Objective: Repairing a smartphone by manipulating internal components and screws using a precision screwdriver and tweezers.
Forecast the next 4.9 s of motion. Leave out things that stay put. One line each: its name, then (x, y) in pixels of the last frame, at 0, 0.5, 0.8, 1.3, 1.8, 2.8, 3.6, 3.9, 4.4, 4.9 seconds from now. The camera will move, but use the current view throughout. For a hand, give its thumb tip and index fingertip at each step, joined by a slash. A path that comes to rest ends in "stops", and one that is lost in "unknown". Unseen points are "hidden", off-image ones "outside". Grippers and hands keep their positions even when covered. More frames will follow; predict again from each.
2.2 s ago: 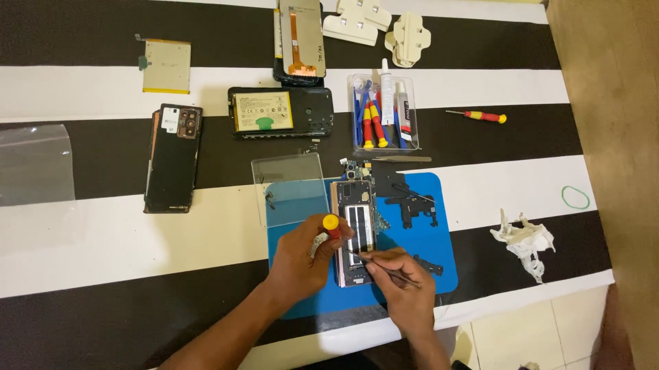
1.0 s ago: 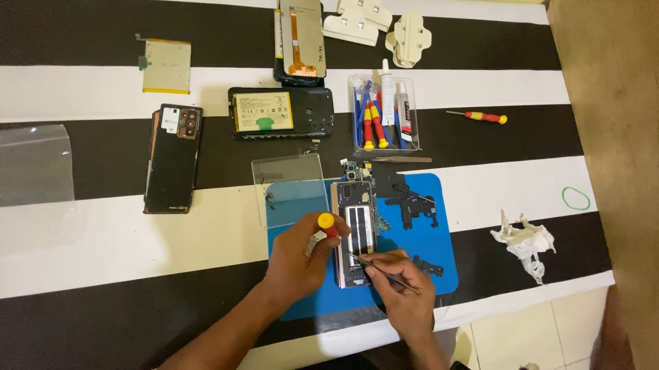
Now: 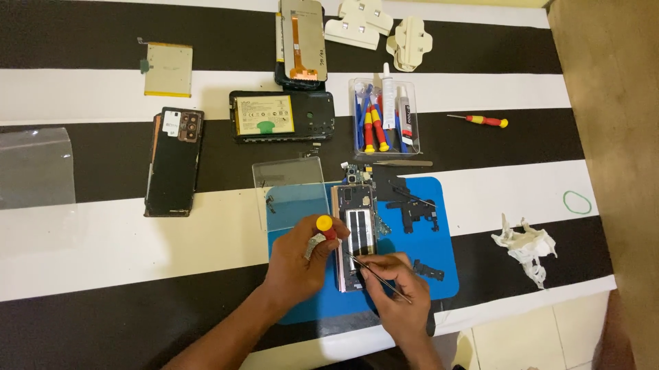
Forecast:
red and yellow precision screwdriver: (329, 233) (329, 233) (329, 234) (329, 233) (330, 233) (336, 238) stops
left hand: (331, 238)/(338, 228) (331, 239)/(339, 229) (332, 237)/(338, 227) (333, 238)/(340, 228) (333, 239)/(340, 229) (339, 246)/(346, 234) stops

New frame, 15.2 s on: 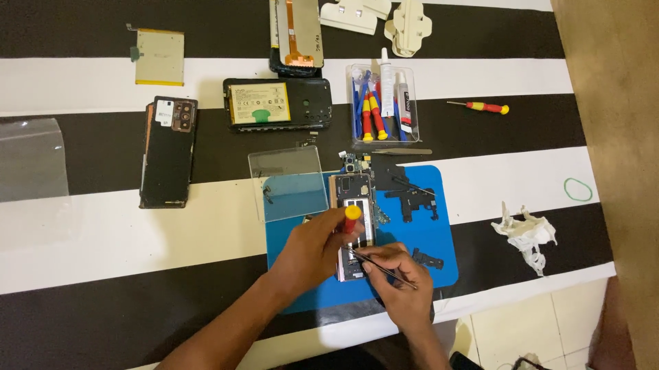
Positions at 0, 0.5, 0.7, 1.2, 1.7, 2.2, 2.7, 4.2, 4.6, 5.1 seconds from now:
red and yellow precision screwdriver: (350, 223) (353, 224) (351, 222) (320, 203) (322, 205) (325, 209) (332, 215) (337, 218) stops
metal tweezers: (386, 270) (390, 269) (408, 263) (401, 265) (390, 254) (388, 251) (387, 269) stops
left hand: (346, 233)/(356, 219) (352, 232)/(359, 222) (352, 232)/(358, 220) (323, 214)/(328, 204) (326, 212)/(332, 203) (328, 217)/(336, 205) (334, 222)/(342, 217) (338, 228)/(345, 218) stops
right hand: (365, 267)/(372, 268) (370, 266)/(375, 264) (389, 262)/(395, 256) (382, 265)/(387, 257) (373, 251)/(378, 247) (369, 247)/(373, 245) (365, 266)/(370, 261) stops

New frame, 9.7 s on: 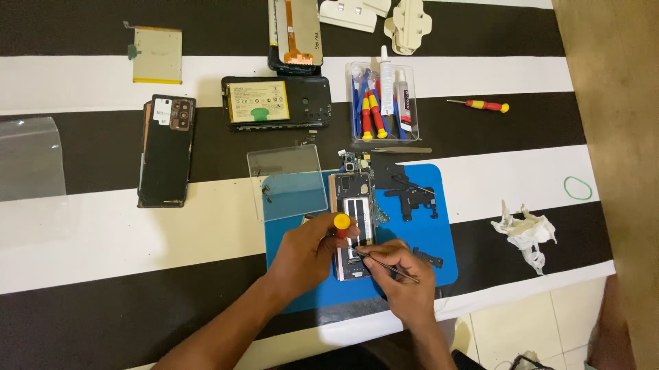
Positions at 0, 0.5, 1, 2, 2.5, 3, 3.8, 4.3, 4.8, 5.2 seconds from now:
red and yellow precision screwdriver: (342, 230) (343, 232) (343, 232) (355, 233) (356, 235) (359, 241) stops
metal tweezers: (388, 265) (389, 266) (389, 266) (450, 217) (434, 250) stops
left hand: (339, 236)/(351, 221) (341, 237)/(350, 222) (339, 237)/(353, 225) (352, 242)/(367, 223) (357, 239)/(365, 232) (359, 243)/(364, 237) (352, 242)/(368, 203) (365, 265)/(366, 201) (361, 250)/(354, 190) (368, 257)/(368, 203)
right hand: (366, 264)/(371, 260) (365, 265)/(369, 258) (365, 265)/(371, 260) (457, 232)/(469, 213) (362, 250)/(359, 220) (358, 256)/(360, 231) (364, 251)/(356, 241) (359, 241)/(357, 239) (358, 248)/(365, 248) (364, 244)/(353, 244)

